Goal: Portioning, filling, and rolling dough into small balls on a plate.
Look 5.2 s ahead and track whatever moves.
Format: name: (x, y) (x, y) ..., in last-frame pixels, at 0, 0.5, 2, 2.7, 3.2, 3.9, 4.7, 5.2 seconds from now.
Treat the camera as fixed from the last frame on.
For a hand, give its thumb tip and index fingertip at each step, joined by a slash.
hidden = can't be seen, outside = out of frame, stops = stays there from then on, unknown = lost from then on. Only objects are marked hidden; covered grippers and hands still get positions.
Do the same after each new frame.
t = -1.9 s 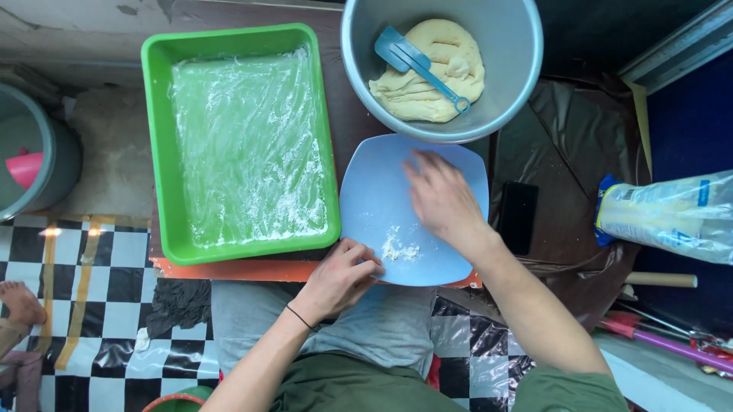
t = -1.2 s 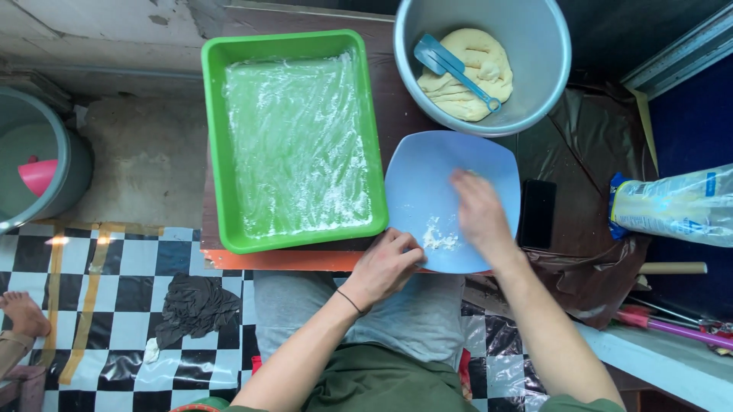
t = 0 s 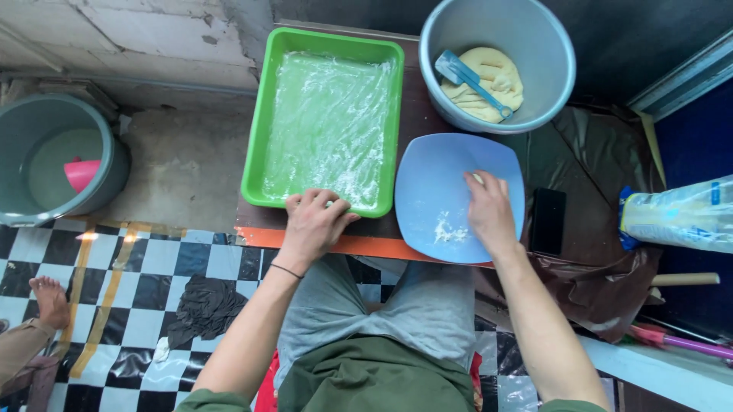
small dough ball: (476, 179) (467, 182) (469, 185) (454, 194) (477, 192) (470, 215) (473, 214) (465, 199)
left hand: (358, 213)/(346, 208) (434, 262)/(430, 241) (442, 263)/(433, 245) (443, 263)/(432, 246) (442, 264)/(431, 247) (478, 232)/(462, 194) (455, 212)/(451, 207) (459, 203)/(454, 198)
right hand: (473, 192)/(464, 176) (461, 188)/(466, 174) (474, 190)/(468, 173) (447, 220)/(454, 188) (476, 204)/(477, 187) (478, 219)/(480, 200) (501, 219)/(497, 204) (483, 228)/(477, 213)

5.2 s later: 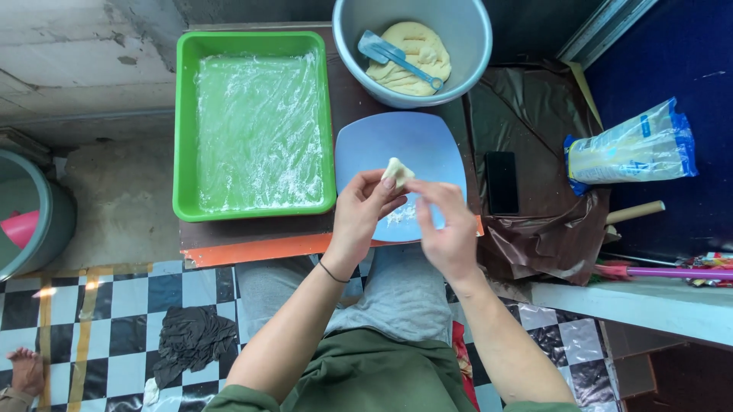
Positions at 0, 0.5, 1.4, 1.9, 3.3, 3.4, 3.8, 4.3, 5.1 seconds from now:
small dough ball: (396, 173) (399, 195) (399, 180) (393, 184) (417, 182) (418, 181) (418, 182) (418, 186) (435, 169)
left hand: (391, 179)/(391, 174) (400, 176)/(399, 196) (390, 164)/(389, 192) (381, 154)/(375, 186) (414, 156)/(407, 175) (411, 154)/(404, 174) (420, 179)/(412, 178) (416, 183)/(418, 179) (421, 193)/(414, 173)
right hand: (417, 198)/(406, 184) (395, 202)/(396, 190) (417, 162)/(406, 183) (407, 152)/(416, 175) (428, 174)/(418, 160) (410, 189)/(414, 170) (424, 185)/(420, 172) (421, 182)/(426, 165) (455, 171)/(460, 156)

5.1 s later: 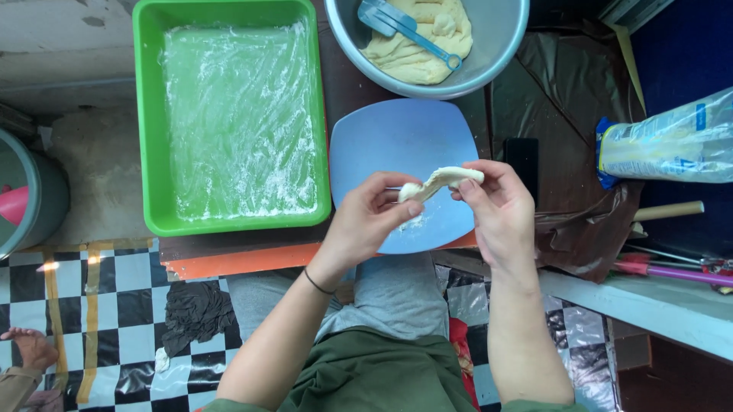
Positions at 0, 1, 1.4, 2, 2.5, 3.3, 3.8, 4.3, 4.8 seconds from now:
small dough ball: (438, 181) (433, 211) (427, 209) hidden hidden (446, 228) (427, 257) (419, 245) (412, 235)
left hand: (421, 211)/(414, 184) (430, 226)/(421, 175) (424, 218)/(415, 205) (419, 209)/(451, 194) (403, 201)/(450, 174) (448, 223)/(455, 202) (427, 221)/(445, 182) (393, 201)/(424, 170) (414, 196)/(423, 199)
right hand: (461, 183)/(467, 164) (456, 202)/(457, 194) (423, 230)/(436, 192) (406, 254)/(415, 157) (370, 312)/(376, 217) (487, 166)/(485, 131) (438, 215)/(429, 158) (424, 207)/(440, 151) (488, 176)/(469, 137)

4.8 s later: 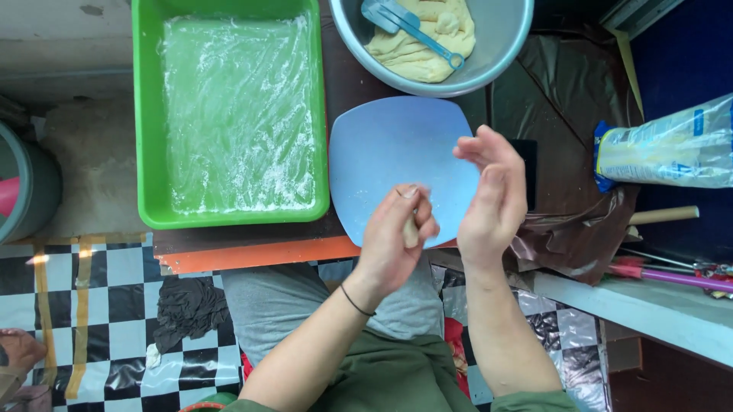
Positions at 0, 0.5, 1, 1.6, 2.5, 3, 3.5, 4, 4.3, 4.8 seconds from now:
small dough ball: (410, 230) (384, 241) (422, 206) (365, 236) hidden hidden hidden (351, 195) (354, 195) (368, 166)
small lump of dough: (448, 24) (448, 24) (448, 24) (448, 24) (448, 24) (448, 24) (448, 24) (457, 5) (450, 8) (442, 72)
left hand: (412, 190)/(421, 194) (345, 175)/(389, 130) (407, 208)/(430, 188) (327, 164)/(374, 125) (417, 235)/(425, 177) (391, 191)/(414, 155) (387, 193)/(401, 171) (365, 175)/(378, 187) (357, 168)/(364, 174) (366, 153)/(383, 138)
right hand: (488, 171)/(469, 131) (366, 281)/(393, 189) (486, 141)/(491, 92) (355, 273)/(368, 174) (428, 228)/(433, 136) (385, 283)/(394, 178) (379, 206)/(380, 127) (464, 12)/outside (461, 4)/outside (462, 71)/(440, 53)

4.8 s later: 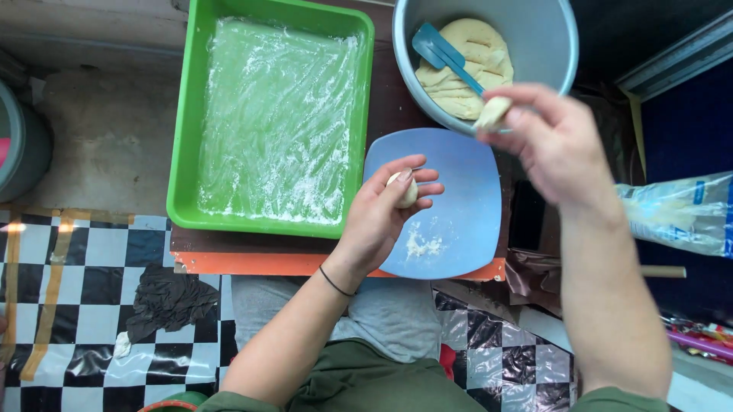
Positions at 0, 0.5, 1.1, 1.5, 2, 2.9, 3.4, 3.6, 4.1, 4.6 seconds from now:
small dough ball: (403, 190) (414, 217) (417, 229) (397, 218) (394, 225) hidden hidden hidden (381, 189) (401, 195)
small lump of dough: (493, 113) (444, 218) (452, 233) (604, 66) (556, 80) (491, 101) stops
left hand: (405, 177)/(421, 164) (415, 211)/(429, 184) (431, 220)/(436, 200) (392, 210)/(408, 190) (385, 213)/(409, 197) (434, 193)/(466, 157) (448, 257)/(473, 206) (432, 200)/(463, 176) (371, 171)/(394, 157) (397, 181)/(416, 164)
right hand: (511, 116)/(491, 95) (448, 214)/(439, 194) (443, 234)/(440, 226) (591, 81)/(593, 53) (500, 91)/(529, 25) (415, 296)/(438, 191) (474, 257)/(491, 173) (418, 269)/(442, 192) (404, 263)/(419, 224) (429, 255)/(437, 221)

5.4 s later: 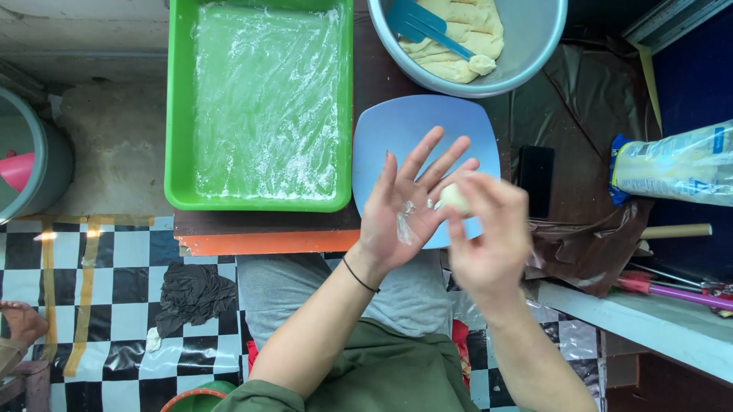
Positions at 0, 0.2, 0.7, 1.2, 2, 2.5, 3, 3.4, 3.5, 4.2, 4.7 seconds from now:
small dough ball: (455, 199) (416, 217) hidden hidden hidden hidden hidden hidden hidden hidden hidden
left hand: (388, 154)/(442, 129) (383, 153)/(437, 125) (400, 155)/(465, 147) (409, 173)/(475, 152) (403, 195)/(463, 192) (412, 180)/(449, 171) (480, 197)/(525, 204) (495, 157)/(533, 155) (493, 149)/(530, 144) (425, 140)/(456, 140) (417, 183)/(467, 190)
right hand: (431, 209)/(441, 181) (402, 250)/(414, 187) (383, 239)/(401, 174) (421, 220)/(433, 156) (371, 265)/(393, 187) (386, 235)/(423, 185) (466, 217)/(501, 164) (488, 209)/(514, 145) (481, 209)/(505, 145) (408, 192)/(433, 146) (393, 211)/(419, 154)

